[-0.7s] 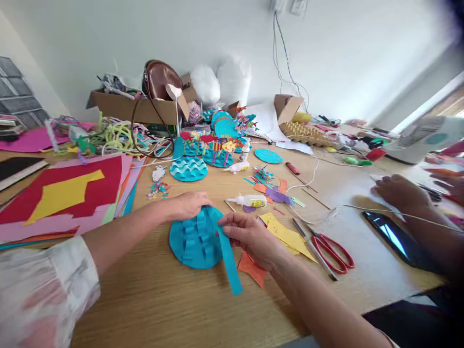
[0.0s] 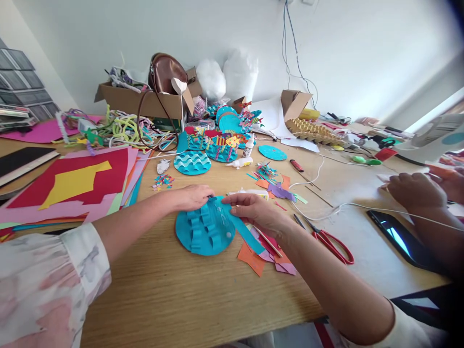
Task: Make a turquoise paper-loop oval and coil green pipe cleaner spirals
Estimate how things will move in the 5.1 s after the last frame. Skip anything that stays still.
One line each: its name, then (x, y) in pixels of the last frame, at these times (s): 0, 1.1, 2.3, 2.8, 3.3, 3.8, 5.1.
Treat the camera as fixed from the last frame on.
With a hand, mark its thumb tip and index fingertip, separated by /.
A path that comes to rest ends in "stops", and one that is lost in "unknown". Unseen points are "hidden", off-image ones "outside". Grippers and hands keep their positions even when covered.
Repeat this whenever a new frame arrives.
left hand: (208, 198)/(214, 201) (218, 201)/(212, 202) (220, 203)/(212, 202) (218, 205)/(212, 203) (220, 206)/(212, 202) (219, 211)/(212, 204) (223, 206)/(213, 200)
right hand: (229, 213)/(223, 203) (225, 215)/(223, 211) (227, 212)/(225, 209) (230, 207)/(229, 204) (232, 207)/(232, 202) (234, 201)/(232, 197) (227, 212)/(223, 209)

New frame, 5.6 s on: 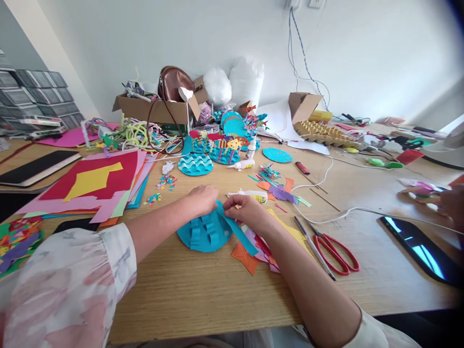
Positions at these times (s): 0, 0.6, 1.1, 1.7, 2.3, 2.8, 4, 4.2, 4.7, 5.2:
turquoise paper oval with loops: (204, 228) (205, 228) (205, 228) (204, 228) (199, 226) (195, 222) (191, 221) stops
turquoise paper strip: (237, 230) (235, 221) (233, 210) (234, 202) (227, 226) (204, 261) (189, 245) (190, 244) (197, 233) (203, 237)
left hand: (216, 206)/(213, 201) (216, 206)/(213, 201) (216, 206)/(214, 201) (215, 205)/(212, 202) (208, 201)/(216, 201) (190, 243)/(191, 247) (167, 266)/(181, 261) (170, 263)/(182, 260) (189, 242)/(190, 236) (197, 242)/(199, 248)
right hand: (227, 215)/(224, 211) (232, 220)/(221, 215) (226, 214)/(221, 215) (228, 212)/(221, 211) (225, 218)/(220, 216) (228, 218)/(224, 218) (214, 222)/(206, 222) (217, 220)/(212, 219) (214, 233)/(209, 221) (217, 222)/(215, 223)

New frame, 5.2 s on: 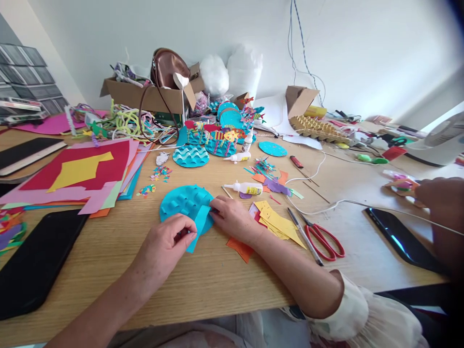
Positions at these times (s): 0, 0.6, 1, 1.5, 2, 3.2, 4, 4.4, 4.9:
turquoise paper oval with loops: (186, 210) (189, 204) stops
turquoise paper strip: (198, 226) (196, 221) (192, 215) (190, 215) (182, 218) stops
left hand: (192, 231)/(194, 238) (183, 229)/(194, 230) (178, 225)/(190, 223) (173, 223)/(185, 224) (178, 222)/(175, 223) (158, 226)/(175, 225) (162, 228)/(179, 220) stops
right hand: (212, 213)/(210, 214) (214, 210)/(208, 212) (211, 210)/(206, 213) (206, 211)/(198, 205) (187, 217)/(182, 218) (194, 211)/(186, 214) (193, 217)/(190, 220) stops

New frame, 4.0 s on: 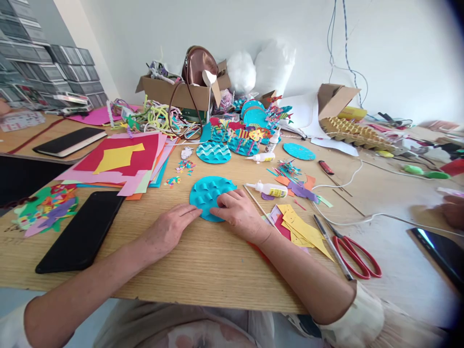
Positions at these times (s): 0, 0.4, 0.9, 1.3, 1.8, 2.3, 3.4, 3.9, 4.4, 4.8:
right hand: (215, 211)/(212, 214) (213, 211)/(212, 213) (214, 210)/(213, 212) (212, 213)/(212, 213) (211, 212)/(212, 213) (210, 212)/(210, 212) (226, 204)/(222, 204) (221, 208)/(220, 214) (223, 210)/(217, 212) (219, 209)/(215, 208)

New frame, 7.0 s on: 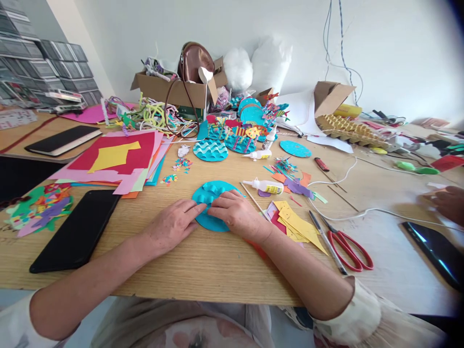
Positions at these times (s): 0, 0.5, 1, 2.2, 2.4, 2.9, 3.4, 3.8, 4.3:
turquoise paper strip: (207, 209) (208, 209) (209, 210) (221, 209) (220, 209) (215, 209) (214, 208) (213, 208) (217, 209)
left hand: (195, 219)/(207, 208) (200, 219)/(208, 209) (201, 221)/(208, 213) (205, 218)/(212, 211) (204, 218)/(211, 209) (202, 218)/(214, 207) (201, 220)/(209, 215) stops
right hand: (212, 215)/(209, 215) (213, 217)/(212, 219) (212, 220)/(211, 221) (237, 214)/(228, 206) (231, 217)/(224, 207) (221, 212)/(215, 213) (221, 212)/(220, 218) (222, 213)/(220, 217) (229, 210)/(221, 209)

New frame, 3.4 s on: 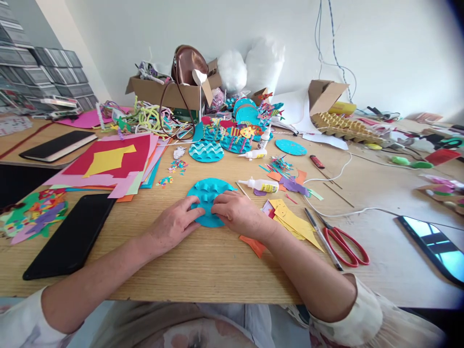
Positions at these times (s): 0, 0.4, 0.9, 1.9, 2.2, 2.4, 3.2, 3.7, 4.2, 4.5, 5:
left hand: (196, 221)/(204, 216) (198, 221)/(204, 217) (199, 219)/(205, 219) (197, 215)/(206, 218) (197, 214)/(208, 217) (198, 214)/(209, 216) (198, 216)/(206, 219) (198, 216)/(215, 215) stops
right hand: (216, 213)/(215, 218) (217, 213)/(216, 218) (224, 211)/(216, 209) (218, 209)/(209, 210) (221, 209)/(206, 208) (221, 209)/(208, 215) (218, 211)/(206, 214) (216, 210)/(204, 195) (229, 202)/(226, 200) (220, 218)/(223, 213) (226, 211)/(222, 214)

